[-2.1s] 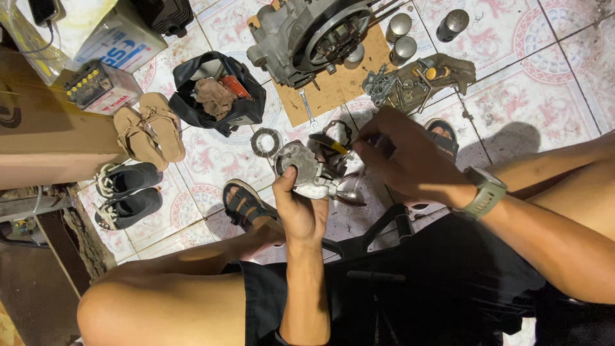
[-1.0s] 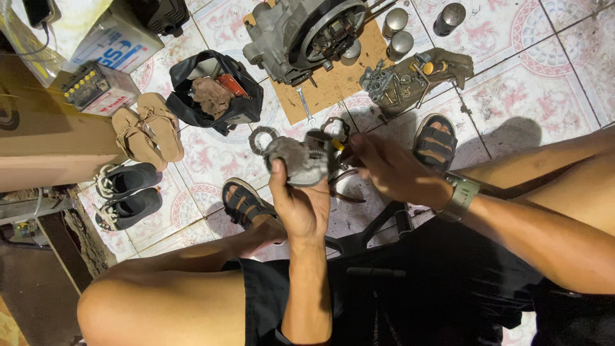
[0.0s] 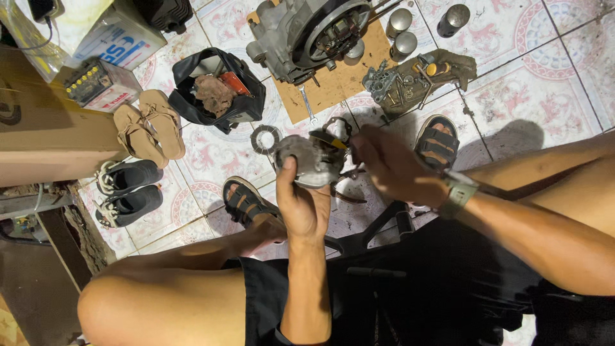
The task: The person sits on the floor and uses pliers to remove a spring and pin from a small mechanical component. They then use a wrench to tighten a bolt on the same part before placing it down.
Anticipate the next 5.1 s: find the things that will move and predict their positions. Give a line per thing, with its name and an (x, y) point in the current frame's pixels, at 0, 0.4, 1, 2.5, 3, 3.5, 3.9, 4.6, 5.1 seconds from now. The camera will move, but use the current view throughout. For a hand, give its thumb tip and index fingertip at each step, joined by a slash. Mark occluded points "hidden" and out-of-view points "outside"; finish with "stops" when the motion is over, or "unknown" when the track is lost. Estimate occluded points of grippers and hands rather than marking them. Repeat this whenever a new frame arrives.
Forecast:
grey metal housing with spring: (306, 161) (268, 167) (304, 165) (286, 164) (298, 161) (289, 165) (304, 162) (298, 164) (292, 160)
silver combination wrench: (334, 161) (331, 161) (350, 176) (346, 164) (347, 160) (348, 155) (353, 153) (360, 150) (355, 153)
left hand: (293, 166)/(298, 149) (275, 168)/(241, 166) (293, 169)/(296, 152) (284, 166)/(267, 156) (275, 163)/(285, 143) (283, 166)/(272, 155) (281, 160)/(296, 147) (290, 164)/(279, 153) (274, 160)/(278, 147)
right hand: (361, 145)/(356, 168) (350, 182)/(333, 151) (353, 147)/(362, 155) (355, 170)/(351, 151) (349, 163)/(350, 175) (353, 163)/(356, 152) (355, 159)/(352, 154) (370, 156)/(365, 133) (354, 176)/(353, 187)

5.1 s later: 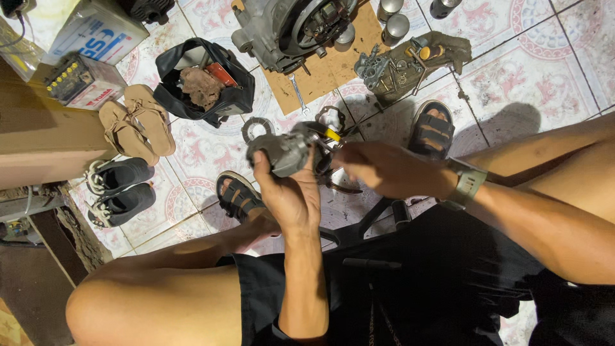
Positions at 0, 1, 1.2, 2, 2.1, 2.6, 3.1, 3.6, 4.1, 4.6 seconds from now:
grey metal housing with spring: (283, 153) (291, 150) (273, 154) (276, 156) (269, 158) (298, 165) (268, 158) (295, 161) (303, 179) (301, 184)
silver combination wrench: (347, 143) (339, 148) (333, 146) (325, 150) (330, 154) (354, 159) (325, 151) (356, 145) (365, 139) (363, 139)
left hand: (263, 154)/(267, 140) (269, 151)/(278, 132) (270, 156)/(240, 150) (261, 162)/(262, 146) (262, 163)/(243, 155) (289, 172)/(285, 146) (263, 169)/(240, 153) (293, 169)/(279, 152) (284, 196)/(276, 164) (278, 204)/(255, 163)
right hand: (346, 167)/(346, 178) (351, 151)/(352, 177) (355, 166)/(344, 162) (337, 174)/(343, 187) (341, 174)/(340, 175) (358, 135)/(352, 125) (344, 171)/(346, 182) (368, 143)/(362, 120) (362, 125)/(346, 98) (354, 126)/(343, 93)

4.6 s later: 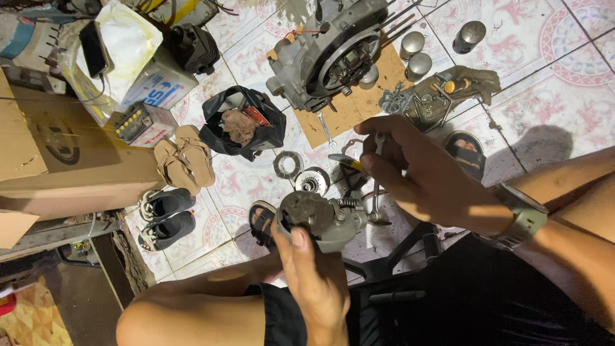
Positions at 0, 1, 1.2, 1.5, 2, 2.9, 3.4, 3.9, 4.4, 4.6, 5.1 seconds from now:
grey metal housing with spring: (319, 220) (287, 200) (302, 203) (308, 199) (311, 201) (304, 209) (302, 211) (301, 211) (309, 207) (319, 203) (315, 190)
silver combination wrench: (377, 179) (354, 185) (358, 192) (354, 193) hidden hidden hidden hidden hidden hidden hidden
left hand: (297, 239)/(279, 200) (281, 210)/(263, 200) (294, 212)/(284, 197) (289, 201)/(295, 185) (273, 191)/(303, 180) (280, 204)/(286, 193) (275, 212)/(282, 200) (274, 212)/(279, 200) (286, 204)/(292, 192) (297, 198)/(304, 187) (297, 192)/(305, 189)
right hand: (368, 167)/(358, 138) (371, 212)/(355, 182) (370, 186)/(358, 163) (360, 179)/(349, 177) (335, 222)/(345, 193) (333, 228)/(321, 193) (340, 227)/(322, 193) (342, 226)/(320, 194) (345, 229)/(333, 173) (354, 216)/(343, 173) (396, 164)/(394, 169)

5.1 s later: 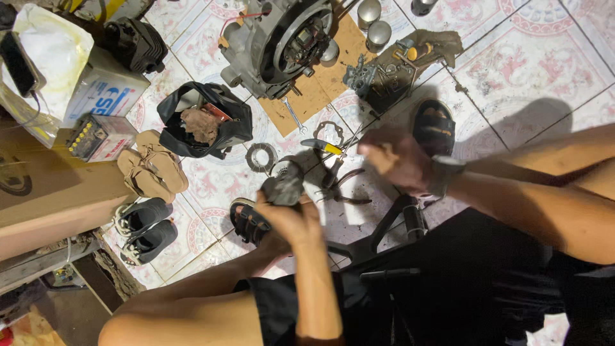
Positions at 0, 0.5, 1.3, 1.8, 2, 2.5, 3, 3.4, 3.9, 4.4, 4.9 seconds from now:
grey metal housing with spring: (283, 188) (296, 184) (279, 180) (202, 283) (221, 311) (229, 324) (220, 345) (219, 344) (221, 337) (214, 341) (182, 338)
silver combination wrench: hidden hidden hidden (303, 188) (285, 257) (294, 283) (295, 274) (287, 292) (278, 289) (266, 275) (267, 259)
brass pin: hidden hidden hidden (252, 195) (232, 277) (233, 313) (234, 311) (226, 330) (218, 324) (212, 301) (200, 306)
left hand: (265, 194)/(274, 189) (270, 180)/(278, 175) (251, 177)/(258, 168) (147, 297)/(175, 258) (166, 324)/(205, 285) (171, 344)/(187, 279) outside/(181, 290) outside/(175, 291) outside/(186, 292) outside/(193, 301) outside/(148, 311)
right hand: (361, 150)/(360, 155) (369, 100)/(379, 96) (378, 49)/(386, 61) (262, 208)/(231, 167) (238, 304)/(213, 238) (245, 319)/(216, 275) (240, 322)/(224, 273) (235, 339)/(218, 288) (226, 336)/(211, 282) (223, 298)/(204, 271) (225, 275)/(188, 220)

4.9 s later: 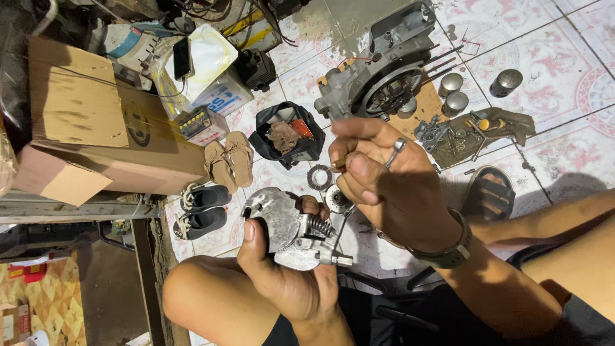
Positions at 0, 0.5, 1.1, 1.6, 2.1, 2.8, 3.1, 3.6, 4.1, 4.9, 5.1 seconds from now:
grey metal housing with spring: (287, 229) (286, 243) (286, 244) (284, 251) (282, 254) (309, 193) (314, 188) (311, 193) (292, 208) (344, 185) (346, 185)
silver combination wrench: (382, 171) (375, 201) (367, 220) (369, 223) (375, 228) hidden hidden hidden (476, 104) hidden hidden
brass pin: (332, 185) (318, 191) hidden hidden hidden hidden hidden hidden hidden hidden hidden
left hand: (250, 232)/(272, 200) (245, 253)/(271, 208) (245, 254)/(270, 212) (243, 265)/(266, 217) (242, 269)/(265, 220) (283, 190)/(292, 176) (293, 183)/(299, 174) (289, 191)/(299, 179) (268, 205)/(277, 194) (327, 176)/(333, 175) (330, 176)/(336, 175)
right hand: (356, 168)/(336, 135) (318, 200)/(310, 182) (334, 212)/(322, 204) (331, 218)/(321, 213) (327, 218)/(328, 219) (421, 189)/(419, 169) (444, 158)/(456, 158) (418, 115)/(413, 115) (473, 94)/(461, 97) (436, 157)/(443, 147) (433, 158)/(442, 148)

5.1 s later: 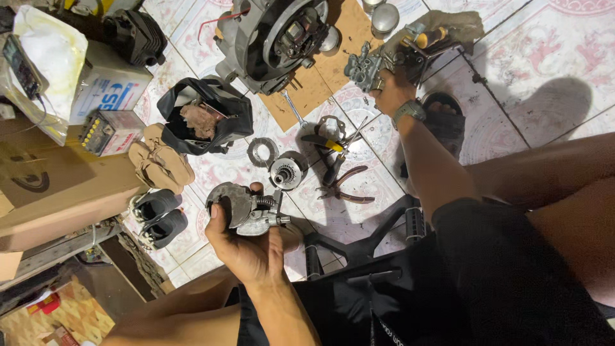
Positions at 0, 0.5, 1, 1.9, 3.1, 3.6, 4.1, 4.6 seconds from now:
grey metal housing with spring: (242, 209) (236, 215) (193, 254) (155, 305) (154, 301) (154, 296) (168, 281) (165, 281)
silver combination wrench: hidden hidden (284, 87) (190, 299) (181, 278) (195, 285) (202, 276) hidden
small silver adjuster bolt: hidden hidden hidden (153, 304) (157, 299) (164, 307) (176, 302) (183, 296)
left hand: (215, 209)/(226, 200) (216, 219)/(221, 202) (173, 264)/(170, 241) (142, 323)/(130, 301) (138, 320)/(132, 297) (136, 309)/(132, 293) (151, 290)/(144, 270) (146, 287)/(142, 270)
right hand: (370, 93)/(378, 77) (376, 78)/(381, 70) (266, 97)/(255, 91) (168, 307)/(154, 313) (167, 293)/(164, 283) (176, 310)/(166, 307) (189, 308)/(182, 305) (196, 301)/(193, 300)

